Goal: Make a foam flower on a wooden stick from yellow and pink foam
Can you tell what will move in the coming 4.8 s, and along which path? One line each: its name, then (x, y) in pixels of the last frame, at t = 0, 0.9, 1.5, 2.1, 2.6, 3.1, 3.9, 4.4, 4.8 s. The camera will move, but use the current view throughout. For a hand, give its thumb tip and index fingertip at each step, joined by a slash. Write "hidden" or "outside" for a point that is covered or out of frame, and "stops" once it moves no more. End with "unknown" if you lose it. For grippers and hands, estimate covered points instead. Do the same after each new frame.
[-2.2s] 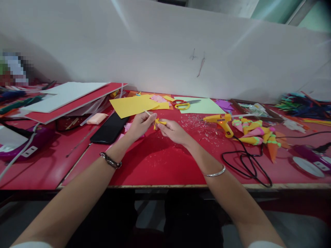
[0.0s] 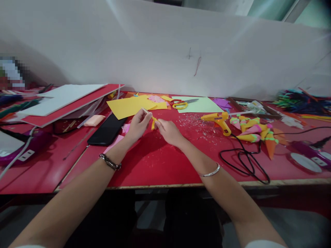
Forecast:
thin wooden stick: (159, 125) (163, 130) (165, 127) (169, 114) hidden hidden (164, 124) stops
curled yellow foam petal: (153, 125) (153, 125) (154, 125) (157, 136) (158, 136) (163, 125) (166, 119) (168, 114) (167, 117)
left hand: (152, 113)/(149, 118) (152, 113)/(154, 119) (150, 113)/(151, 116) (157, 121)/(157, 121) (149, 117)/(152, 120) (154, 118)/(157, 117) (162, 127)/(160, 122) (160, 124)/(159, 123) (151, 119)/(154, 115)
right hand: (156, 121)/(156, 129) (156, 122)/(157, 132) (159, 118)/(155, 126) (170, 117)/(165, 111) (162, 133)/(162, 129) (163, 119)/(164, 119) (168, 114)/(171, 114) (172, 112)/(174, 113) (172, 114)/(174, 115)

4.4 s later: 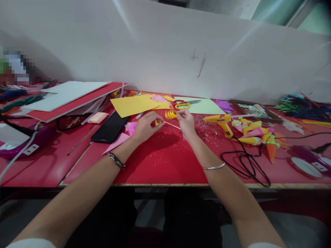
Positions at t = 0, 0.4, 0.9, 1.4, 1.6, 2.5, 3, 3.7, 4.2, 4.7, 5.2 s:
curled yellow foam petal: (158, 123) (158, 124) (159, 125) (161, 123) (162, 124) (163, 123) (164, 123) (174, 114) (173, 115) (168, 119) (170, 116)
curled yellow foam petal: (171, 114) (170, 117) (170, 119) (162, 133) (162, 133) (162, 133) (162, 133) (162, 133) (166, 134) (169, 135) (168, 136)
left hand: (164, 123)/(163, 122) (155, 119)/(158, 115) (157, 126)/(159, 122) (155, 122)/(158, 121) (157, 122)/(159, 123) (157, 122)/(160, 123) (157, 122)/(160, 123) (155, 128)/(164, 121) (161, 134)/(163, 129) (164, 134)/(163, 133) (165, 132)/(163, 132)
right hand: (175, 112)/(177, 114) (176, 114)/(177, 115) (177, 117)/(177, 117) (172, 114)/(173, 117) (169, 117)/(168, 117) (168, 120)/(166, 117) (171, 118)/(170, 118) (175, 115)/(176, 115) (174, 117)/(175, 116) (171, 120)/(171, 119) (172, 119)/(172, 118)

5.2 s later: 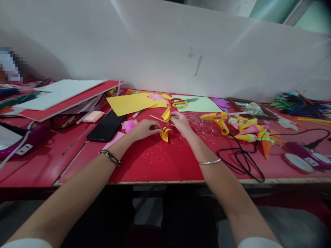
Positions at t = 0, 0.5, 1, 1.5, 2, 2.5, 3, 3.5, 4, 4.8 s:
curled yellow foam petal: (167, 114) (167, 114) (167, 115) (166, 114) (166, 114) (167, 115) (165, 122) (163, 129) (164, 125) (164, 125)
curled yellow foam petal: (165, 134) (166, 136) (167, 137) (166, 136) (165, 136) (159, 136) (156, 127) (154, 127) (155, 127) (158, 126)
left hand: (161, 130)/(160, 131) (161, 131)/(161, 131) (162, 132)/(161, 132) (162, 132)/(161, 132) (160, 132)/(161, 132) (157, 130)/(160, 130) (153, 124)/(155, 123) (148, 126)/(149, 125) (152, 122)/(151, 124) (156, 128)/(155, 127)
right hand: (169, 117)/(169, 117) (169, 117)/(169, 116) (169, 117)/(169, 117) (169, 117)/(169, 117) (169, 117)/(169, 117) (169, 117)/(169, 117) (170, 121)/(169, 120) (167, 126)/(167, 126) (168, 125)/(169, 125) (169, 125)/(169, 125)

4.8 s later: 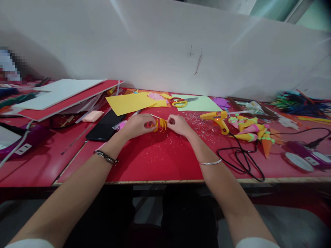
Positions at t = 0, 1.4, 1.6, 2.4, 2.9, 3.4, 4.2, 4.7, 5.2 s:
curled yellow foam petal: (157, 125) (158, 123) (158, 123) (159, 122) (159, 122) (157, 113) (152, 114) (154, 118) (155, 119)
yellow hot glue gun: (217, 118) (217, 118) (217, 118) (217, 118) (217, 118) (217, 118) (204, 93) (182, 109) (179, 111)
left hand: (156, 127)/(154, 126) (155, 125)/(154, 123) (154, 125)/(153, 123) (155, 124)/(154, 124) (154, 125)/(153, 124) (153, 121)/(152, 121) (145, 119)/(146, 121) (146, 121)/(149, 121) (148, 122)/(149, 122)
right hand: (168, 124)/(169, 125) (169, 123)/(169, 124) (169, 123)/(169, 124) (170, 122)/(169, 123) (169, 123)/(168, 123) (187, 128)/(191, 131) (206, 106)/(207, 104) (182, 122)/(189, 114) (182, 123)/(187, 116)

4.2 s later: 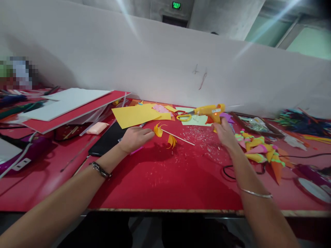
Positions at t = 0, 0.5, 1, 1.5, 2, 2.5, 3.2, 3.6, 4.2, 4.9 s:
curled yellow foam petal: (158, 130) (160, 134) stops
yellow hot glue gun: (211, 112) (189, 127) (186, 129) (187, 129) (188, 129) stops
right hand: (213, 124)/(214, 122) (189, 140)/(195, 132) (188, 141)/(193, 133) (189, 141)/(193, 134) (190, 140)/(194, 133) (190, 140)/(194, 133) (191, 139)/(195, 131) (192, 138)/(196, 130) stops

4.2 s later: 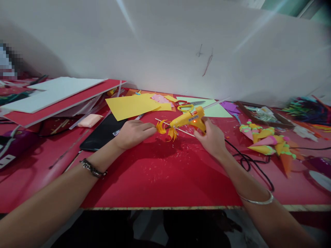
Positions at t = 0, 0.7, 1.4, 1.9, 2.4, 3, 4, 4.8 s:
curled yellow foam petal: (173, 134) (173, 134) (181, 121) (180, 124) (178, 122) (178, 122) (177, 122) (171, 141)
curled yellow foam petal: (161, 127) (162, 128) (162, 128) (162, 127) (159, 123) (157, 120) (155, 119) (163, 140)
yellow hot glue gun: (190, 119) (192, 118) (207, 111) (200, 115) (214, 115) (216, 122) stops
left hand: (152, 132)/(154, 131) (151, 132)/(154, 131) (152, 133)/(155, 133) (151, 133)/(154, 133) (151, 130)/(150, 130) (151, 128)/(149, 128) (149, 127)/(148, 126) (156, 144)/(156, 143)
right hand: (195, 130)/(199, 120) (195, 130)/(202, 120) (201, 126)/(208, 122) (195, 129)/(204, 124) (210, 126)/(219, 121) (221, 135)/(229, 134) (181, 115)/(180, 116) (178, 139)/(179, 139)

